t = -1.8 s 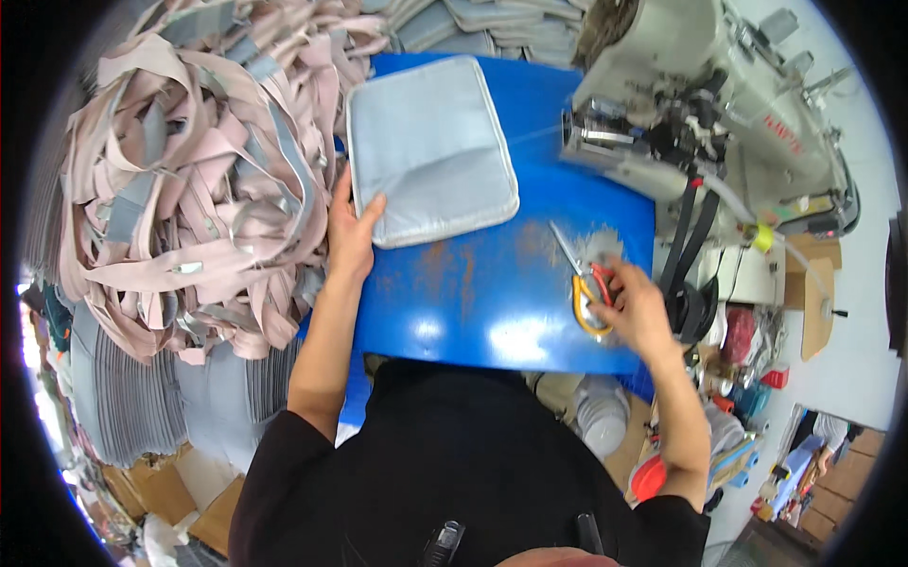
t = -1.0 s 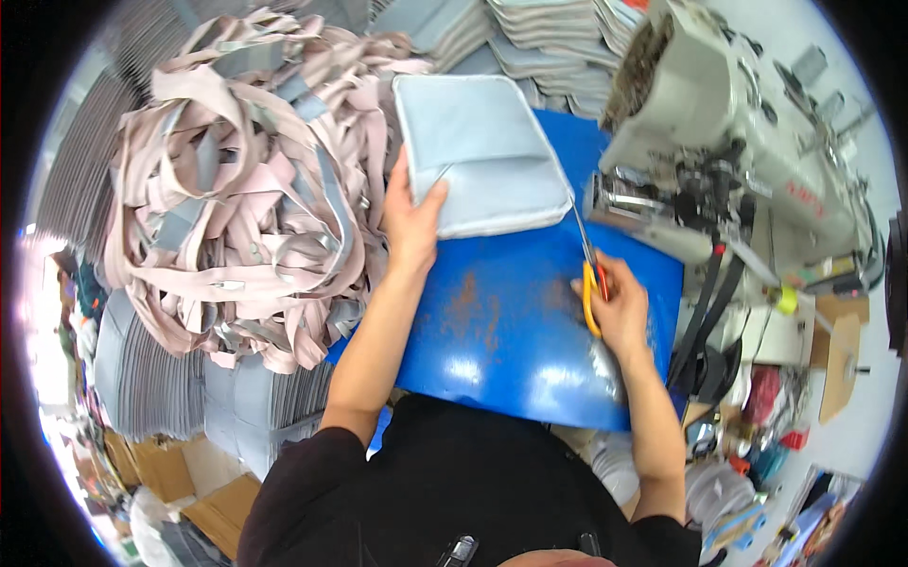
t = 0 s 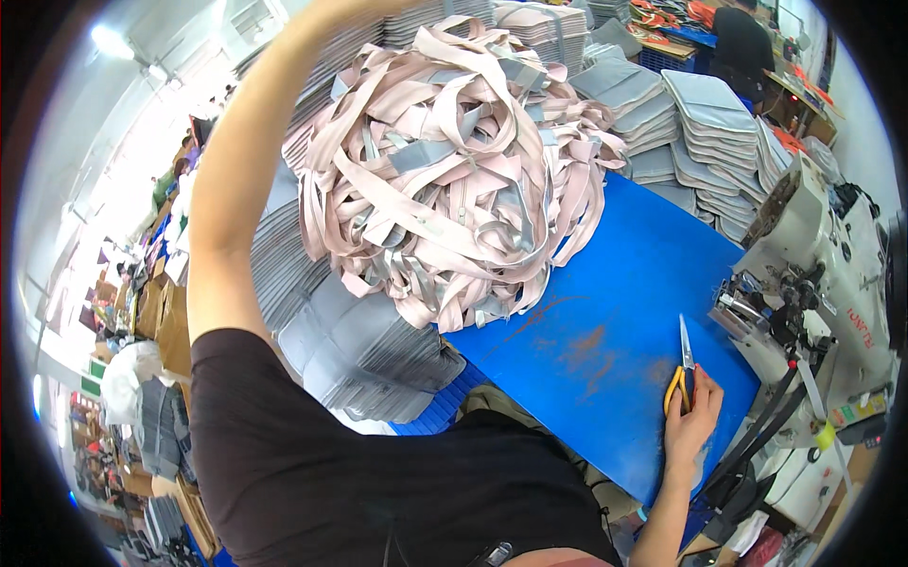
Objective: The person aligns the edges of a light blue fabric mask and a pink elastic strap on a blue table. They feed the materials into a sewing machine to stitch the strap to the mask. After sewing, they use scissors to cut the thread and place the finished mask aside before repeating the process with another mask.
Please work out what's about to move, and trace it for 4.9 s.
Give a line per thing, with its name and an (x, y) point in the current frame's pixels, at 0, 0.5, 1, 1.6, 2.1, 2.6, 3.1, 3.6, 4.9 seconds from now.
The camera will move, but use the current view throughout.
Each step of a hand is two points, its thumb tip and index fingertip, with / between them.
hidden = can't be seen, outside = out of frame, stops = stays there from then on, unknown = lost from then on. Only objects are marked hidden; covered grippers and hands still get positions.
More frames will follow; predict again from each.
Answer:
pink zipper strap loop: hidden (489, 19) (633, 258) (610, 354) (598, 366) (620, 354) (647, 338) (639, 329) hidden
light blue panel with mesh pocket and pink back: hidden hidden hidden hidden hidden (633, 415) (601, 374) (594, 370) (631, 326)
left hand: outside (488, 2)/(484, 6) (612, 333)/(633, 322) (257, 48)/(250, 40) (477, 152)/(493, 117) (694, 427)/(708, 397) (638, 322)/(632, 302) (626, 308)/(626, 296) (700, 261)/(709, 259)
right hand: (684, 393)/(701, 372) (678, 392)/(688, 377) (667, 299)/(649, 276) (649, 355)/(637, 356) (634, 366)/(635, 357) (650, 385)/(652, 364) (636, 377)/(638, 372) (632, 380)/(634, 365) (690, 334)/(682, 326)

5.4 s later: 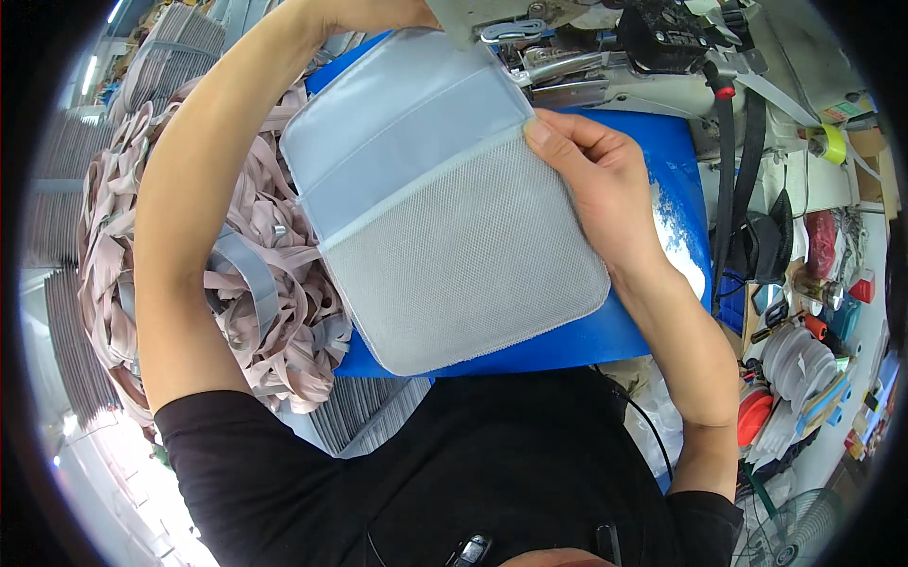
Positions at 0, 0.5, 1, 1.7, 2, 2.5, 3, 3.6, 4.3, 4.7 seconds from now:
pink zipper strap loop: hidden hidden (529, 250) (479, 198) (476, 200) (543, 158) (543, 266) (487, 196) (538, 185) (564, 180)
light blue panel with mesh pocket and pink back: (440, 196) (442, 186) (429, 150) (407, 59) (400, 74) (459, 212) (442, 188) (430, 79) (398, 244) (508, 238)
left hand: (465, 29)/(476, 14) (455, 55)/(448, 22) (406, 242)/(498, 197) (369, 111)/(481, 83) (415, 137)/(437, 103) (538, 166)/(532, 108) (406, 287)/(494, 240) (384, 133)/(476, 95) (513, 172)/(512, 160) (542, 252)/(556, 173)
right hand: (532, 132)/(520, 124) (533, 108)/(518, 106) (549, 175)/(527, 147) (518, 118)/(500, 104) (516, 112)/(500, 105) (527, 146)/(513, 109) (553, 245)/(535, 206) (528, 147)/(506, 109) (523, 137)/(505, 100) (554, 203)/(532, 183)

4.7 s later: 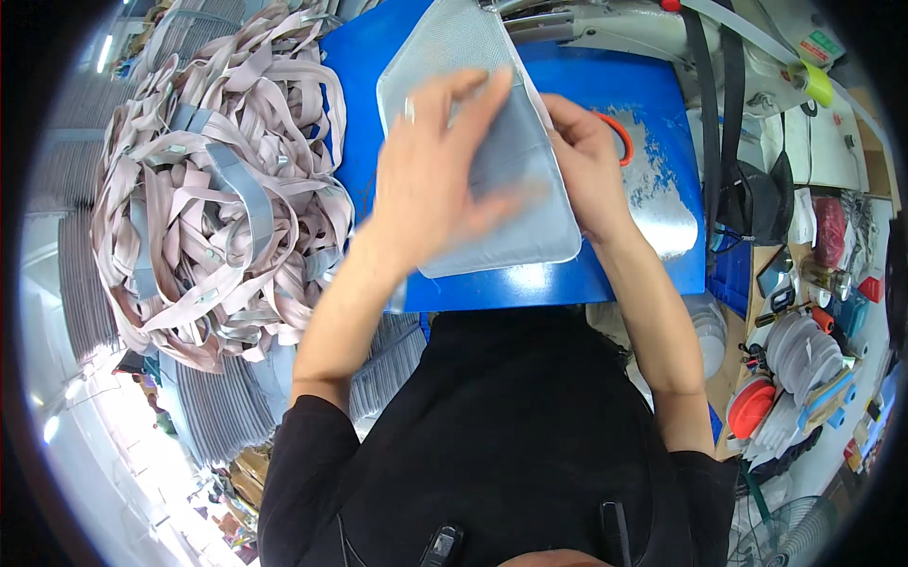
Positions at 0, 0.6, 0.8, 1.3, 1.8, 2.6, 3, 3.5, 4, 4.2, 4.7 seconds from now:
pink zipper strap loop: (536, 102) (492, 232) (479, 186) (437, 107) (478, 129) (470, 130) (492, 122) (512, 139) (475, 76) (464, 76) (466, 84)
light blue panel with mesh pocket and pink back: (480, 149) (420, 111) (409, 74) (423, 15) (358, 66) (422, 86) (434, 80) (411, 79) (429, 26) (418, 23) (391, 92)
left hand: (511, 159)/(514, 79) (395, 219)/(493, 173) (382, 169)/(485, 125) (366, 45)/(428, 13) (424, 78)/(454, 40) (424, 149)/(447, 94) (440, 133)/(468, 90) (487, 131)/(523, 98) (451, 56)/outside (419, 79)/(456, 20) (414, 50)/(467, 28)
right hand: (526, 121)/(508, 107) (529, 179)/(512, 146) (514, 134)/(498, 106) (489, 45)/(476, 37) (490, 48)/(479, 41) (522, 152)/(516, 127) (522, 101)/(520, 68) (521, 109)/(505, 93) (490, 33)/(487, 27) (484, 39)/(485, 30) (490, 62)/(487, 46)

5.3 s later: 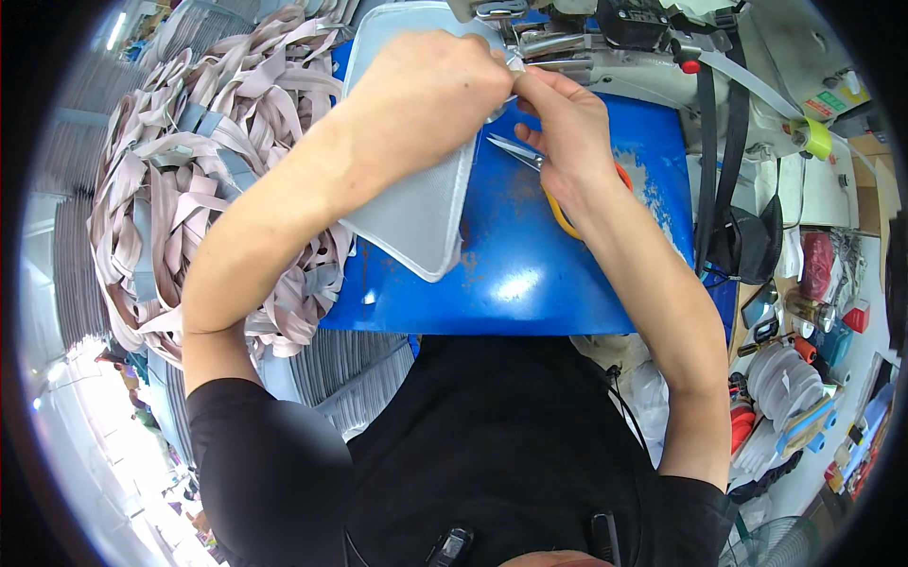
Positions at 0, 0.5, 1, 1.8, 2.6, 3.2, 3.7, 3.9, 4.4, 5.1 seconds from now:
scissors with red and yellow handles: (550, 177) (550, 177) (550, 177) (550, 177) (550, 177) (550, 177) (550, 177) (550, 177) (534, 204) (525, 155)
pink zipper strap loop: (511, 68) hidden hidden hidden hidden (427, 136) hidden hidden hidden (447, 189)
light blue panel with mesh pocket and pink back: (411, 142) (492, 176) (479, 184) (446, 149) (436, 148) (416, 61) (423, 53) (419, 90) (416, 120) (411, 128)
left hand: (474, 84)/(499, 57) (523, 89)/(520, 70) (498, 137)/(533, 97) (371, 171)/(349, 129) (347, 165)/(331, 120) (329, 57)/(315, 26) (347, 66)/(348, 52) (372, 134)/(362, 116) (376, 158)/(364, 142) (359, 151)/(356, 136)
right hand: (511, 76)/(509, 73) (527, 83)/(513, 74) (544, 132)/(519, 112) (620, 74)/(582, 75) (542, 159)/(518, 136) (560, 98)/(550, 69) unknown

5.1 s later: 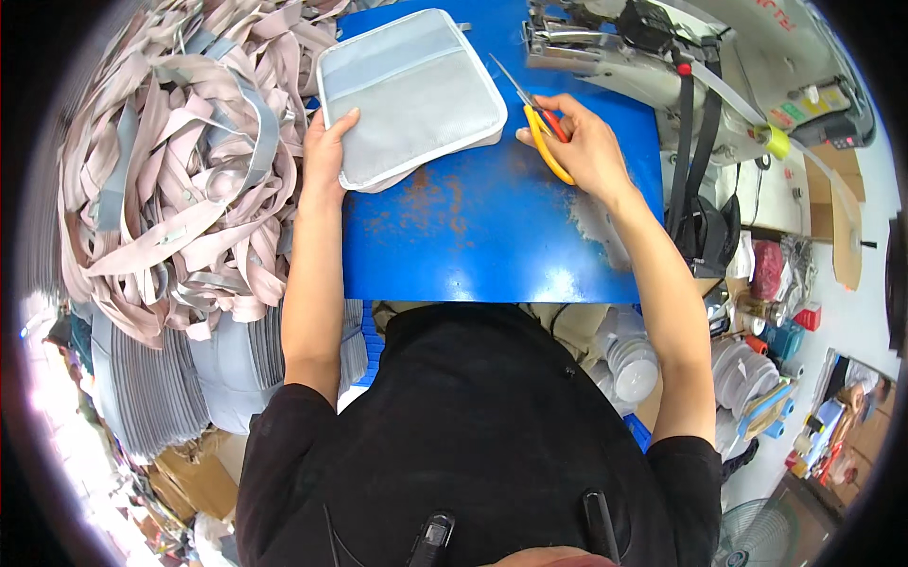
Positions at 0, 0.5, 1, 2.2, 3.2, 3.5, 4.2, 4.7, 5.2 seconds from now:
scissors with red and yellow handles: (538, 122) (601, 200) (604, 182) stops
pink zipper strap loop: (433, 163) (459, 227) (458, 228) (450, 227) (412, 247) (403, 177) (403, 177) (406, 159) (409, 169)
light blue panel with mesh pocket and pink back: (409, 99) (459, 233) (461, 231) (451, 226) (415, 248) (412, 179) (412, 179) (405, 158) (408, 169)
plain light blue fabric panel: hidden hidden hidden hidden hidden (422, 328) (439, 291) (432, 248) (440, 254)
left hand: (358, 110)/(355, 98) (415, 316)/(440, 262) (467, 227)/(433, 220) (445, 238)/(426, 224) unknown
right hand: (520, 142)/(543, 112) (609, 222)/(610, 177) (510, 149)/(518, 142) (554, 151)/(550, 128) (478, 186)/(461, 181) (473, 197)/(450, 200) (469, 212)/(489, 224) (457, 173)/(465, 168) (500, 188)/(505, 177)

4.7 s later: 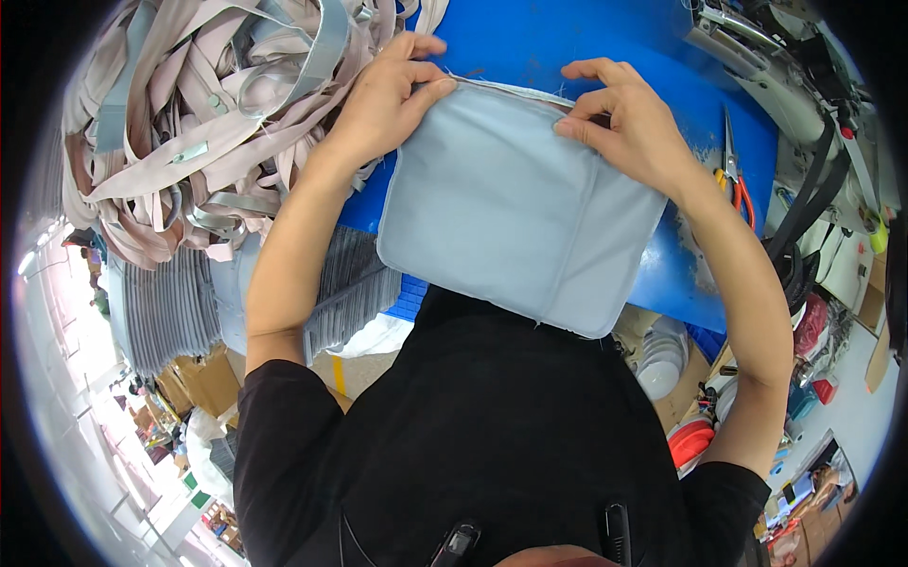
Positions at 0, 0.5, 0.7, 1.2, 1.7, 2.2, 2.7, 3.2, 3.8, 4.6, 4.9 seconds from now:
pink zipper strap loop: (511, 94) (528, 111) (555, 132) (577, 162) (593, 169) hidden hidden hidden hidden hidden hidden
light blue panel with mesh pocket and pink back: (511, 92) (528, 111) (555, 132) (572, 156) (590, 165) hidden hidden hidden hidden hidden hidden
plain light blue fabric panel: (518, 206) (540, 226) (546, 242) (549, 263) (554, 263) (604, 136) (590, 74) (604, 54) (617, 35) (651, 11) outside
left hand: (451, 82)/(442, 79) (448, 118)/(435, 108) (463, 147)/(450, 127) (457, 189)/(459, 167) (468, 158)/(444, 154) outside outside outside outside (684, 85)/(709, 93) (696, 42)/(713, 46)
right hand: (570, 126)/(578, 123) (632, 169)/(638, 156) (655, 200)/(674, 187) (666, 222)/(702, 220) (670, 226)/(711, 227) (705, 172)/(694, 179) (710, 85)/(687, 91) (725, 63)/(695, 65) (717, 37)/(689, 33) (695, 92)/(684, 85) (705, 47)/(688, 42)

